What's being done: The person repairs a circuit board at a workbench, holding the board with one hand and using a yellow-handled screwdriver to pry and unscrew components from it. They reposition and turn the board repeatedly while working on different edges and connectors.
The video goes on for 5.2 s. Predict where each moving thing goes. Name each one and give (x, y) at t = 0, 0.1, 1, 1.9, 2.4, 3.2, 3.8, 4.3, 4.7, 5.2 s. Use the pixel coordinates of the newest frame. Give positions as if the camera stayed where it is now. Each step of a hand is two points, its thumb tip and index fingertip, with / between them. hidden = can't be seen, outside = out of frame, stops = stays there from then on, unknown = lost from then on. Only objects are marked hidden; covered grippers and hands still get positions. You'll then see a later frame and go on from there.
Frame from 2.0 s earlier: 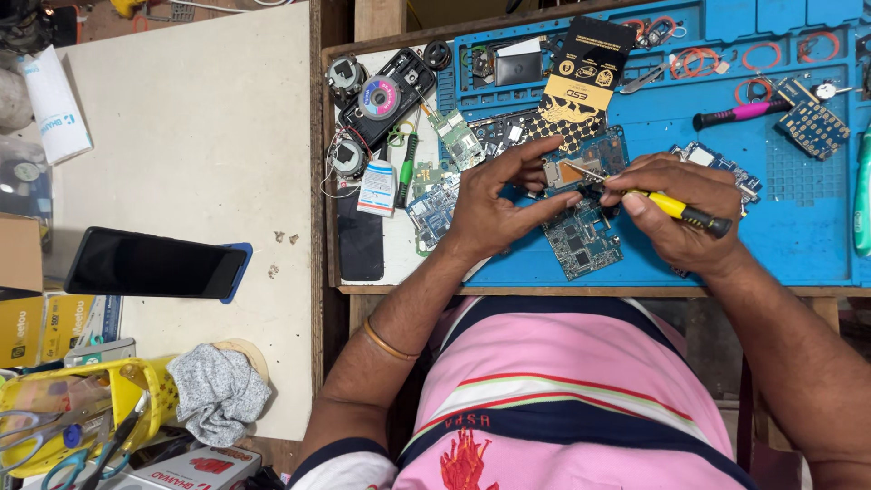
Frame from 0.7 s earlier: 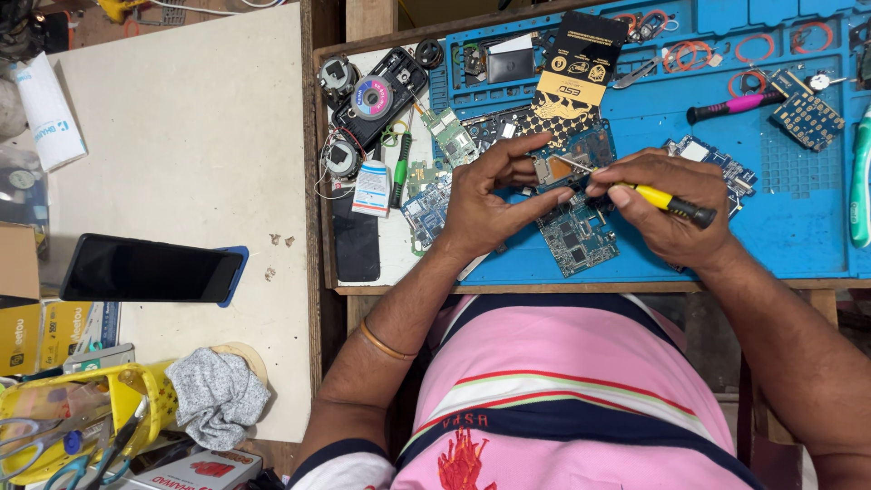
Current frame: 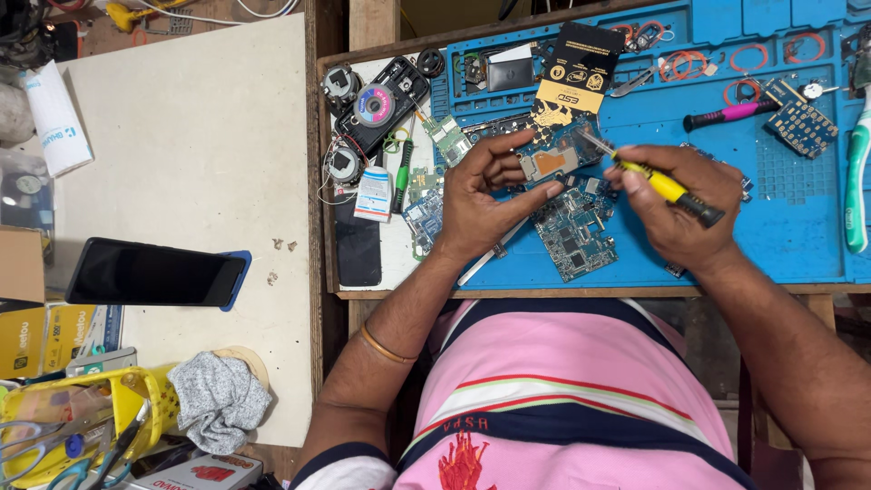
blue circuit board with copper-patched shield: (561, 152) (563, 153) (564, 154) (579, 181) (573, 170) (574, 170) (569, 164) (577, 135) stops
yellow-handled screwdriver: (659, 182) (667, 177) (658, 190) (659, 167) (642, 214) (628, 221) (628, 212) (629, 206) stops
left hand: (553, 191)/(533, 136) (552, 191)/(532, 137) (549, 189)/(533, 127) (553, 206)/(554, 141) (545, 183)/(546, 136) (539, 172)/(542, 152) (532, 164)/(539, 148) (536, 169)/(550, 131) (538, 170)/(552, 135) (537, 170)/(552, 138)
right hand: (628, 171)/(625, 152) (633, 167)/(629, 148) (627, 179)/(619, 163) (598, 214)/(631, 136) (614, 214)/(607, 190) (602, 216)/(588, 199) (600, 207)/(590, 184) (602, 203)/(596, 179) stops

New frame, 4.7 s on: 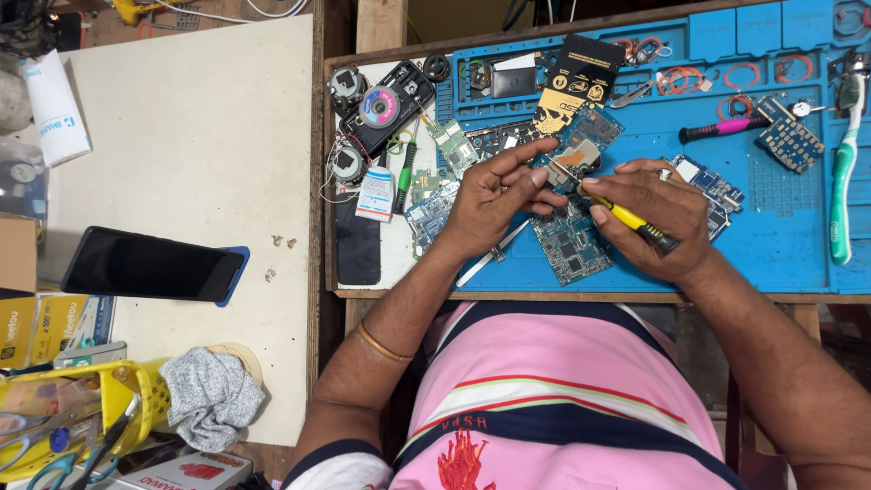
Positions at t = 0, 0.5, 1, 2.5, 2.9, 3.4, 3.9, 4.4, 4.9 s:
blue circuit board with copper-patched shield: (580, 148) (580, 149) (578, 153) (579, 186) (581, 185) (563, 150) (566, 153) (565, 152) (557, 148)
yellow-handled screwdriver: (621, 212) (624, 209) (651, 204) (657, 181) (660, 179) (657, 216) (623, 228) (621, 228) (625, 222)
left hand: (539, 175)/(553, 142) (538, 175)/(553, 145) (538, 177)/(552, 148) (556, 216)/(554, 143) (554, 217)/(555, 148) (543, 190)/(527, 128) (547, 191)/(530, 130) (546, 190)/(530, 132) (543, 187)/(523, 129)
right hand: (593, 210)/(590, 186) (599, 207)/(593, 182) (625, 194)/(617, 178) (599, 216)/(633, 155) (600, 212)/(638, 151) (633, 221)/(619, 195) (602, 232)/(586, 208) (599, 227)/(583, 205) (604, 221)/(588, 201)

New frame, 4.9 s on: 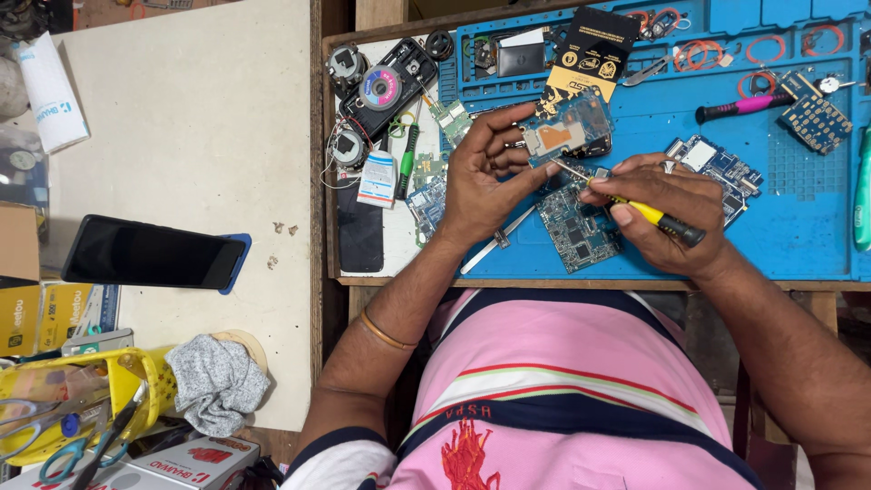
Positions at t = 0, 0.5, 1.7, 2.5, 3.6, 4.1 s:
yellow-handled screwdriver: (637, 207) (645, 198) (636, 207) (633, 207) (634, 206) (688, 163)
right hand: (615, 207)/(598, 186) (621, 196)/(609, 172) (613, 205)/(596, 186) (608, 208)/(593, 190) (610, 203)/(593, 187) (657, 164)/(652, 141)

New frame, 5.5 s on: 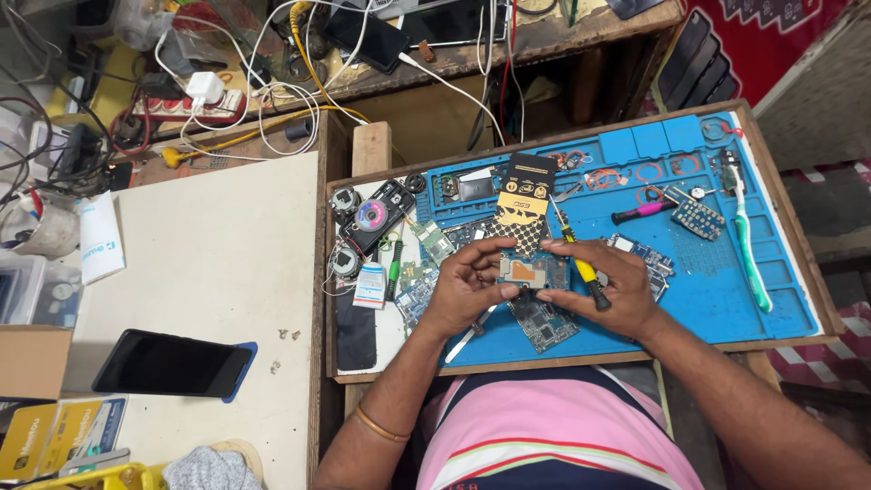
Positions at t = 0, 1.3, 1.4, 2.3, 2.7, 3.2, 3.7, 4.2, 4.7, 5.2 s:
left hand: (514, 290)/(513, 243) (520, 290)/(513, 244) (521, 290)/(514, 245) (524, 294)/(516, 243) (527, 307)/(518, 257) (523, 310)/(513, 264) (524, 300)/(519, 249) (525, 307)/(524, 254) (524, 301)/(517, 251) (524, 299)/(518, 250)

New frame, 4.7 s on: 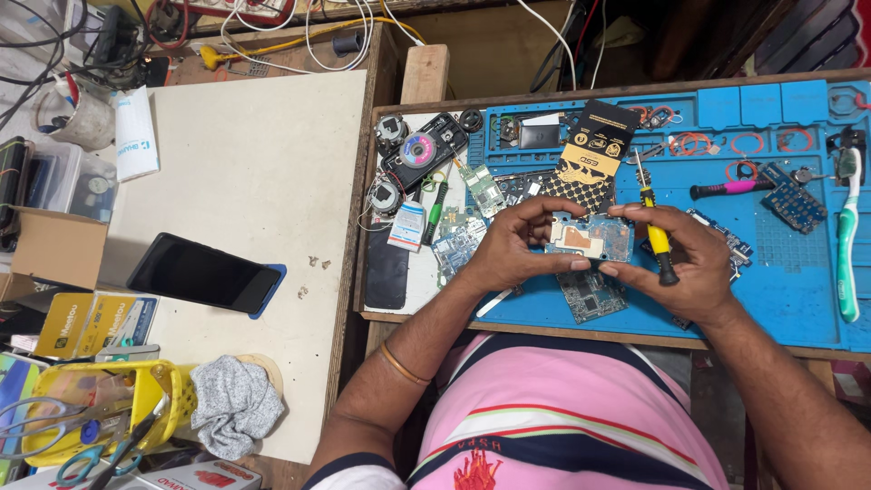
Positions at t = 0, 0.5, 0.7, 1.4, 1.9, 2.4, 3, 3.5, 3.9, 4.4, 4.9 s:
blue circuit board with copper-patched shield: (589, 238) (590, 237) (591, 236) (591, 232) (595, 212) (586, 211) (569, 222) (582, 232) (582, 231) (586, 237) (593, 233)
yellow-handled screwdriver: (655, 230) (656, 231) (655, 231) (655, 224) (672, 210) (663, 222) (661, 227) (645, 231) (647, 233) (649, 236) (659, 233)
left hand: (578, 267)/(580, 212) (579, 265)/(582, 211) (580, 266)/(582, 211) (584, 261)/(579, 207) (591, 248)/(582, 189) (583, 246)/(571, 193) (570, 251)/(564, 200) (576, 261)/(578, 210) (575, 259)/(576, 200) (576, 264)/(576, 209) (573, 261)/(577, 202)
right hand: (606, 273)/(624, 213) (608, 270)/(627, 213) (609, 269)/(628, 212) (604, 254)/(631, 203) (621, 236)/(654, 191) (622, 231)/(638, 202) (609, 244)/(633, 203) (598, 254)/(618, 208) (598, 258)/(620, 214) (600, 262)/(623, 218) (605, 261)/(631, 215)

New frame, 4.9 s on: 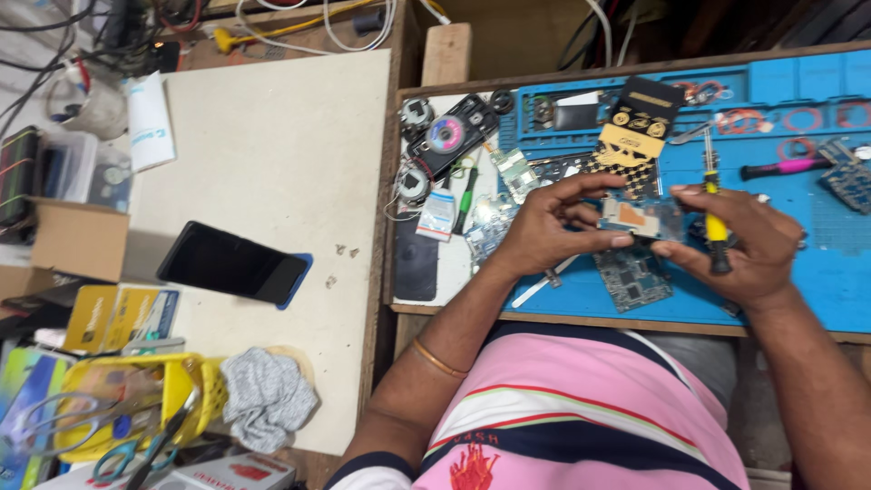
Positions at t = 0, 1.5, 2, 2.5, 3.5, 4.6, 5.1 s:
blue circuit board with copper-patched shield: (641, 216) (621, 181) (625, 190) (614, 178) (628, 194) (624, 195) (607, 171)
yellow-handled screwdriver: (714, 215) (698, 231) (734, 220) (701, 233) (699, 242) (730, 223) (724, 224)
left hand: (620, 245)/(623, 183) (608, 210)/(599, 154) (613, 221)/(608, 166) (611, 216)/(584, 168) (616, 234)/(606, 183) (619, 231)/(600, 182) (596, 201)/(580, 148)
right hand: (653, 245)/(684, 196) (686, 230)/(667, 206) (706, 207)/(695, 204) (678, 232)/(666, 209) (675, 243)/(658, 227) (702, 215)/(697, 195) (694, 216)/(691, 197)

